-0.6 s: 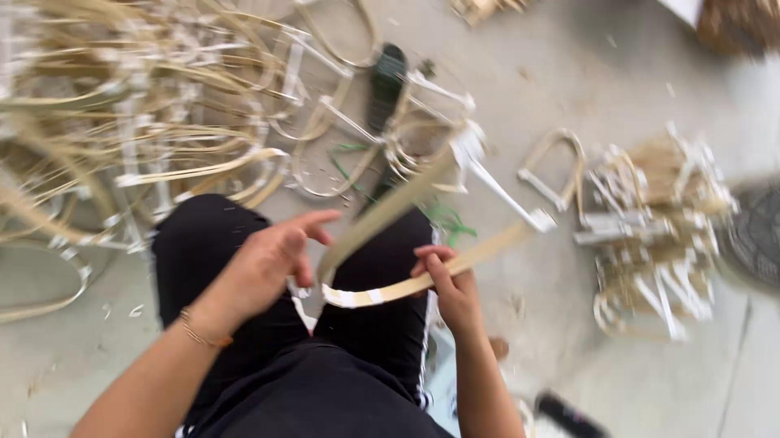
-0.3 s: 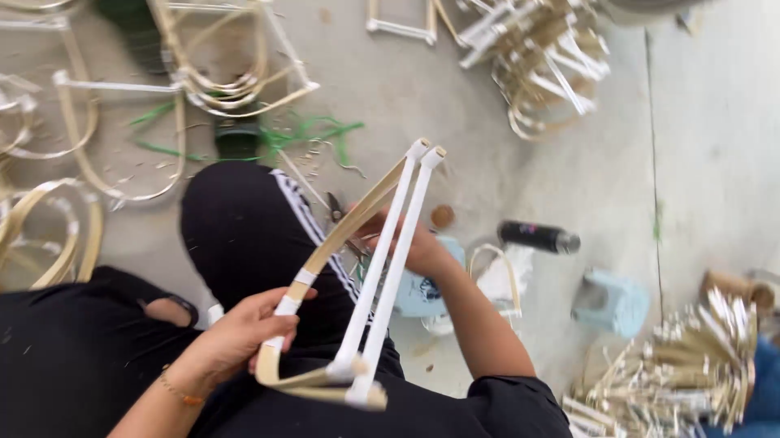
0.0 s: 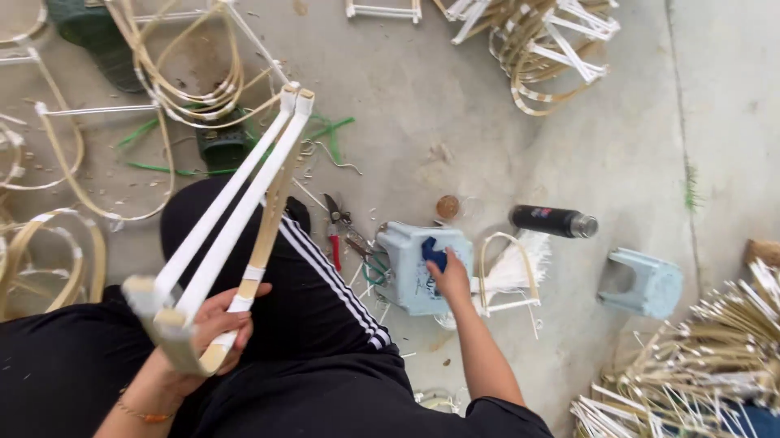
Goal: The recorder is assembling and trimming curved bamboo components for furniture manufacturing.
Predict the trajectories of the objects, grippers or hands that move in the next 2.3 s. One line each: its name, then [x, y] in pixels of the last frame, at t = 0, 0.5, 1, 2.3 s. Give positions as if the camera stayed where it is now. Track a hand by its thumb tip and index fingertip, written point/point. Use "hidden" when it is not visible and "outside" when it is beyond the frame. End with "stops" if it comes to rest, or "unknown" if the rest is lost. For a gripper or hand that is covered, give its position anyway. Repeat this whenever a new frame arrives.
curved bamboo frame with white crossbars: [234, 237] [304, 230] [274, 224] [246, 228]
dark blue cloth: [434, 253] [272, 290] [301, 189] [223, 244]
left hand: [246, 314]/[266, 292] [257, 313]/[269, 275] [262, 309]/[273, 292] [233, 323]/[238, 331]
right hand: [432, 258]/[446, 247] [272, 294]/[274, 288] [271, 205]/[285, 183] [277, 253]/[253, 251]

